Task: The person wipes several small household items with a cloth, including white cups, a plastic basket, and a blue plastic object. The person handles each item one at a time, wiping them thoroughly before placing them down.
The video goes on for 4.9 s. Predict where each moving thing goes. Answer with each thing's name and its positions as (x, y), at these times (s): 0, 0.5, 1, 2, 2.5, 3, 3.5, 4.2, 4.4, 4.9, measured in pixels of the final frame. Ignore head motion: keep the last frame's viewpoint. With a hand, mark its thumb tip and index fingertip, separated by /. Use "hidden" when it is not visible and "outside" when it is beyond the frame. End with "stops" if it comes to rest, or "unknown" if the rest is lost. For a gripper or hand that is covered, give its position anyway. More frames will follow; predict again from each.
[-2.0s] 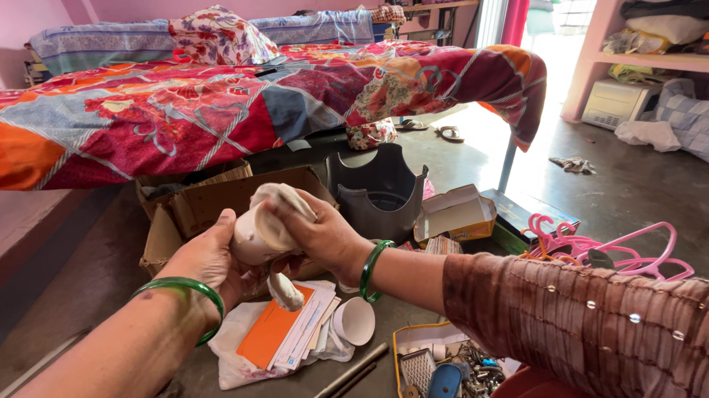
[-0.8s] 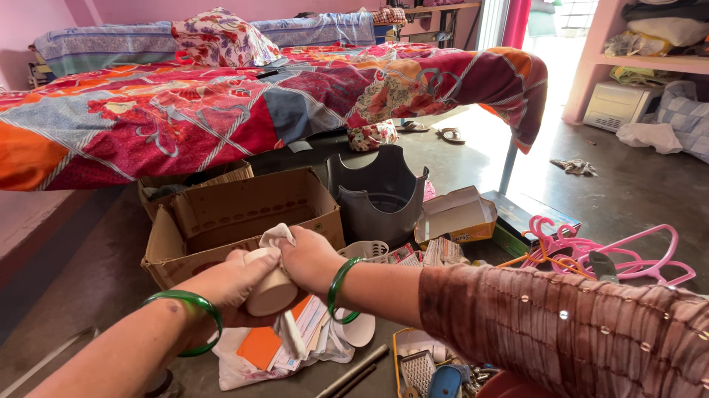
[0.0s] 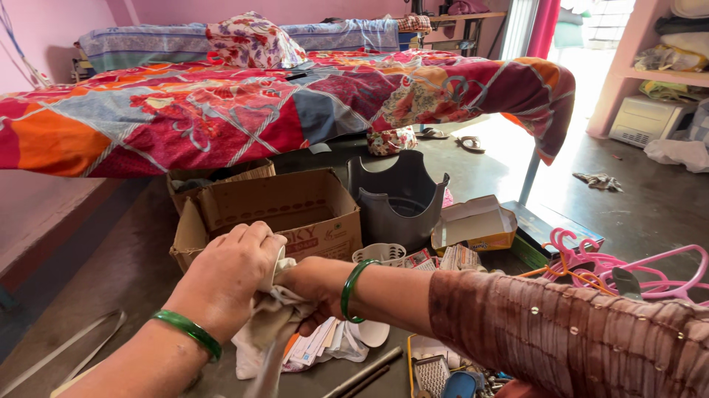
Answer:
small white cup: (269, 265) (147, 311) outside outside outside hidden hidden hidden hidden hidden
off-white wiping cloth: (274, 315) (206, 350) outside outside outside (197, 320) (359, 226) (358, 307) (358, 312) (344, 322)
white funnel-shaped plastic cup: (371, 332) (371, 332) (371, 332) (371, 332) (371, 332) (371, 332) (371, 332) (371, 332) (371, 332) (361, 317)
left hand: (261, 292)/(281, 243) (156, 341)/(153, 293) outside outside outside (178, 301)/(206, 327) (331, 185)/(355, 220) (318, 269)/(341, 281) (309, 277)/(334, 287) (310, 287)/(330, 295)
right hand: (265, 284)/(270, 303) (184, 310)/(182, 321) outside outside outside (205, 294)/(199, 295) (357, 225)/(359, 212) (355, 303)/(372, 297) (346, 315)/(367, 308) (339, 326)/(348, 317)

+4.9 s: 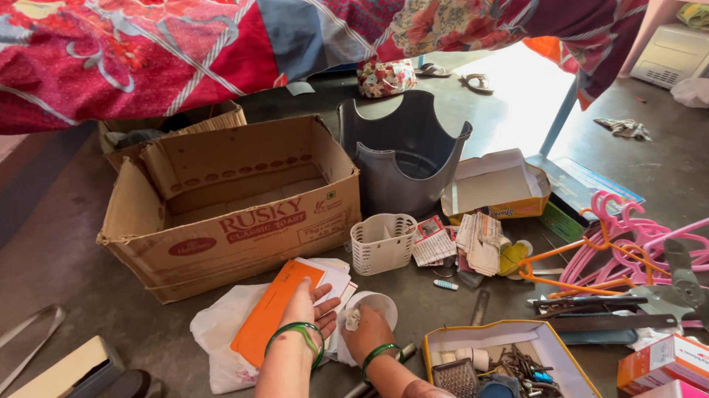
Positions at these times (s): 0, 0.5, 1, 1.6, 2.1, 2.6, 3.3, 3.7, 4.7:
off-white wiping cloth: (351, 321) (356, 298) (355, 318) (408, 202) (457, 205) (375, 220) (393, 192) (402, 185) (466, 79)
white funnel-shaped plastic cup: (371, 311) (357, 290) (353, 269) (388, 163) (431, 174) (373, 187) (364, 165) (367, 159) (384, 149)
left hand: (306, 280)/(332, 286) (332, 271)/(337, 283) (341, 241)/(354, 256) (383, 158)/(407, 194) (426, 72)/(461, 137) (339, 104)/(396, 153) (325, 92)/(369, 146) (340, 77)/(376, 155) (307, 85)/(353, 119)
right hand: (346, 328)/(356, 314) (347, 302)/(357, 293) (350, 339)/(349, 304) (430, 219)/(394, 215) (469, 266)/(430, 215) (405, 263)/(362, 229) (379, 218)/(363, 163) (384, 222)/(363, 187) (465, 43)/(427, 59)

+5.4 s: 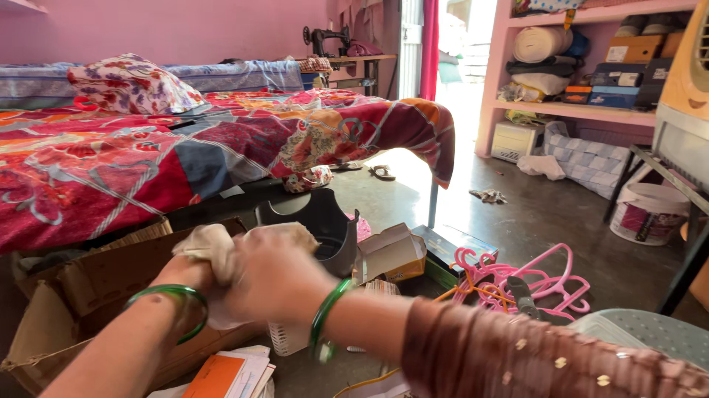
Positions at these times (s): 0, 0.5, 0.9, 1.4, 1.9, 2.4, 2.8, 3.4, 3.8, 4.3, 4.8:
off-white wiping cloth: (219, 248) (281, 218) (280, 239) (269, 241) (298, 234) (275, 236) (319, 198) (334, 191) (324, 233) (326, 243) (336, 259)
white funnel-shaped plastic cup: (235, 296) (277, 275) (264, 293) (266, 290) (277, 284) (277, 292) (282, 259) (307, 247) (316, 253) (316, 245) (324, 264)
left hand: (229, 238)/(243, 255) (246, 209)/(269, 232) (248, 213)/(262, 254) (252, 214)/(275, 254) (238, 213)/(278, 252) (250, 203)/(265, 244) (269, 206)/(273, 223) (328, 280)/(281, 211) (333, 298)/(322, 203) (318, 287)/(325, 201) (322, 299)/(347, 221)
right hand: (235, 309)/(252, 261) (261, 269)/(259, 264) (254, 329)/(269, 261) (252, 308)/(273, 253) (270, 280)/(265, 277) (260, 291)/(261, 267) (298, 202)/(302, 232) (321, 184)/(336, 185) (310, 262)/(300, 253) (309, 257)/(293, 248) (318, 272)/(307, 264)

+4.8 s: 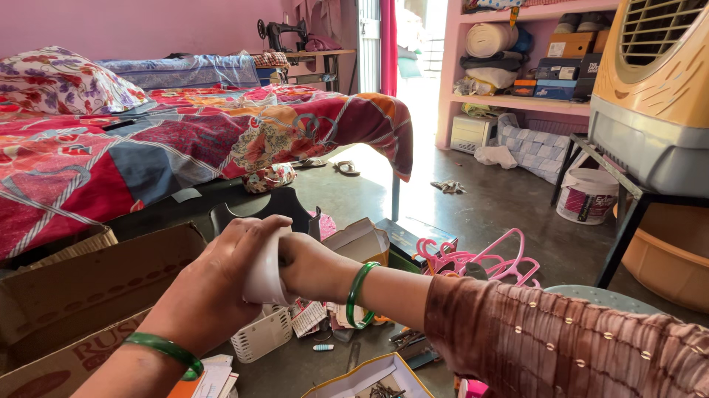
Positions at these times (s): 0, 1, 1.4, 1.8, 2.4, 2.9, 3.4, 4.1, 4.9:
off-white wiping cloth: (284, 261) (285, 225) (295, 220) (259, 229) (289, 253) (222, 251) (149, 307) (84, 386) outside
white funnel-shaped plastic cup: (265, 269) (265, 260) (267, 267) (246, 277) (256, 292) (228, 315) (162, 397) outside outside
left hand: (264, 306)/(287, 221) (288, 266)/(257, 212) (240, 222)/(256, 247) (214, 236)/(235, 249) (231, 242)/(248, 259) (223, 260)/(237, 258) (201, 340)/(213, 319) outside outside
right hand: (265, 277)/(253, 269) (265, 212)/(256, 222) (291, 199)/(281, 209) (262, 227)/(260, 231) (287, 220)/(285, 226) (233, 253)/(231, 252) (151, 299)/(164, 305) (49, 309)/(40, 367) outside

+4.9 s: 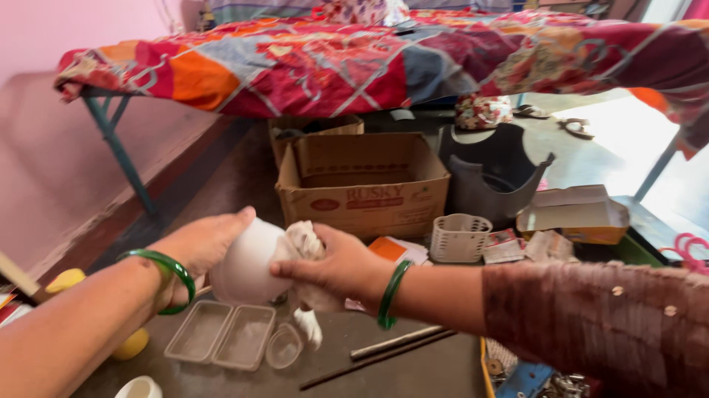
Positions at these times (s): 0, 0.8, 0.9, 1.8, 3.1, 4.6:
off-white wiping cloth: (309, 265) (244, 377) (243, 380) (246, 348) (528, 172) (470, 234)
white funnel-shaped plastic cup: (251, 263) (199, 368) (200, 371) (200, 384) hidden hidden
left hand: (253, 210)/(270, 234) (204, 344)/(215, 348) (200, 354)/(212, 354) (218, 319)/(225, 326) (525, 120)/(529, 166) (437, 167)/(439, 192)
right hand: (274, 268)/(282, 244) (236, 348)/(234, 349) (239, 351)/(236, 352) (249, 315)/(240, 330) (535, 137)/(513, 163) (466, 246)/(463, 243)

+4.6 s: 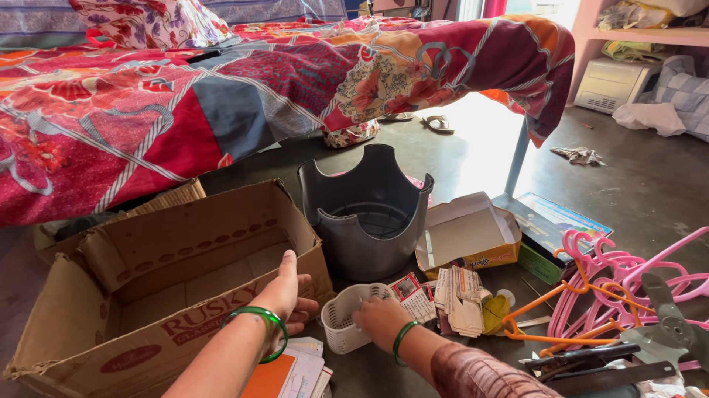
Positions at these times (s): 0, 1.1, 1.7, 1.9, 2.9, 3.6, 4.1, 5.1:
off-white wiping cloth: (368, 306) (544, 253) (567, 391) outside (397, 348) outside outside (359, 341)
white perforated plastic basket: (354, 317) (354, 235) (368, 292) (382, 314) (248, 300) (286, 347) (267, 301) (346, 346)
left hand: (290, 251)/(308, 276) (288, 152)/(334, 194) (295, 194)/(367, 260) (335, 209)/(393, 267) (184, 196)/(286, 232) (220, 206)/(306, 252) (183, 214)/(263, 261) (293, 252)/(283, 270)
right hand: (367, 327)/(363, 323) (593, 135)/(547, 141) (515, 347)/(450, 289) (446, 371)/(407, 343) (442, 340)/(394, 322) outside (365, 379)/(322, 358) (358, 300)/(345, 265)

